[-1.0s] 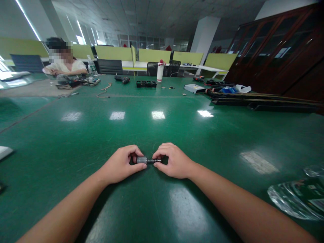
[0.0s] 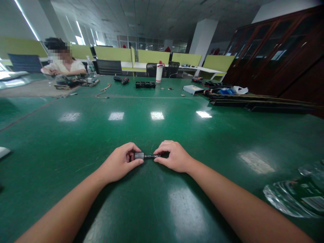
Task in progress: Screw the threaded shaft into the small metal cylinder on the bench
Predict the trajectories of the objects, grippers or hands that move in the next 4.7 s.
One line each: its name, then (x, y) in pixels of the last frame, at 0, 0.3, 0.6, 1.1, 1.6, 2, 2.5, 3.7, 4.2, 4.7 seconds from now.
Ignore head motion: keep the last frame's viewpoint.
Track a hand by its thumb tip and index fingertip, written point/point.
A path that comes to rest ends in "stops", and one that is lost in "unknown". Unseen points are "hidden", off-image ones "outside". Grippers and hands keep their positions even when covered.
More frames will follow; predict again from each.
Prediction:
left hand: (143, 160)/(141, 155) (145, 161)/(142, 159) (144, 166)/(142, 159) (144, 165)/(141, 159) (144, 165)/(141, 160) (144, 165)/(141, 160) (144, 164)/(141, 160) (143, 162)/(141, 157) (144, 165)/(143, 160) (144, 166)/(143, 159)
right hand: (155, 160)/(154, 157) (152, 165)/(147, 158) (152, 163)/(147, 157) (150, 166)/(146, 160) (151, 166)/(149, 161) (152, 164)/(151, 161) (155, 162)/(154, 160) (155, 160)/(154, 158) (151, 164)/(151, 160) (152, 163)/(146, 158)

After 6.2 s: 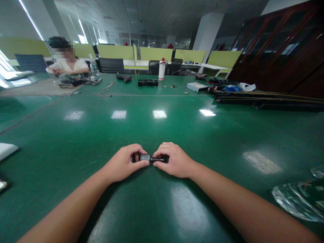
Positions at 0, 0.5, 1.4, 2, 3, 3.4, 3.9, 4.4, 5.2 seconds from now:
dark threaded shaft: (157, 159) (158, 159) (161, 156) (167, 152) (156, 158) stops
right hand: (155, 164)/(154, 161) (156, 164)/(154, 161) (159, 160)/(159, 158) (164, 155)/(164, 154) (153, 163)/(150, 159) (153, 165)/(149, 160) (155, 164)/(153, 160) stops

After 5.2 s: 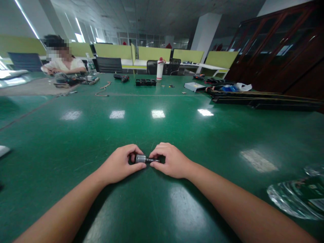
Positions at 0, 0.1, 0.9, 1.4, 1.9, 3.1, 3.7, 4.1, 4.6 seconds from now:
dark threaded shaft: (153, 160) (153, 160) (153, 160) (153, 160) (153, 160) (155, 160) (161, 156) (150, 159) (154, 160)
right hand: (152, 165)/(150, 161) (151, 165)/(150, 161) (152, 165)/(150, 161) (152, 165)/(150, 161) (152, 165)/(150, 161) (156, 162)/(153, 161) (160, 160)/(158, 158) (151, 162)/(149, 160) (151, 165)/(148, 161)

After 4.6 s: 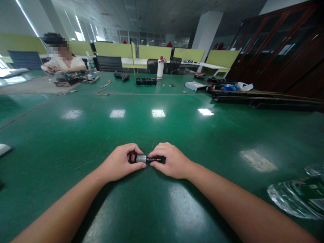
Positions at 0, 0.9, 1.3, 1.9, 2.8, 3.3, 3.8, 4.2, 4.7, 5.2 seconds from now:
dark threaded shaft: (154, 159) (154, 160) (159, 157) (163, 153) (153, 159) stops
right hand: (151, 164)/(148, 160) (154, 163)/(154, 160) (158, 160)/(158, 157) (160, 157)/(160, 155) (154, 163)/(149, 159) (154, 163)/(149, 161) (153, 164)/(148, 160) (152, 165)/(148, 160) (152, 164)/(148, 160) (153, 164)/(152, 161)

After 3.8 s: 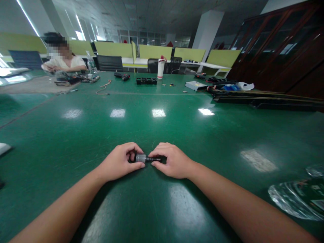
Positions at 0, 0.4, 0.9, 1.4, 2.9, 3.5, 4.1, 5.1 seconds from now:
right hand: (153, 164)/(148, 160) (152, 165)/(148, 160) (152, 164)/(148, 160) (153, 163)/(152, 160) (153, 164)/(149, 160) (152, 165)/(149, 160) (151, 165)/(149, 161) (155, 163)/(156, 161)

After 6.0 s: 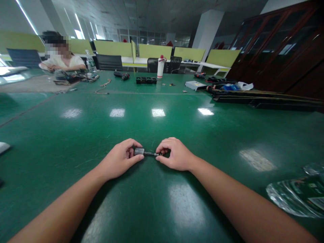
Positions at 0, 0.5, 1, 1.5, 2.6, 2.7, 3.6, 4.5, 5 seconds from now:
dark threaded shaft: (159, 155) (153, 156) (153, 157) (153, 157) (154, 158) (154, 158) (159, 155) (153, 156) (154, 159)
left hand: (144, 155)/(142, 150) (146, 159)/(144, 155) (145, 163)/(144, 156) (145, 162)/(143, 157) (145, 163)/(144, 158) (145, 163)/(144, 157) (144, 157)/(143, 152) (146, 158)/(147, 157) (146, 162)/(146, 156)
right hand: (157, 158)/(158, 156) (154, 159)/(151, 157) (153, 161)/(150, 158) (153, 162)/(150, 158) (152, 163)/(152, 159) (152, 163)/(152, 159) (158, 158)/(158, 156) (150, 162)/(148, 156) (151, 164)/(149, 159)

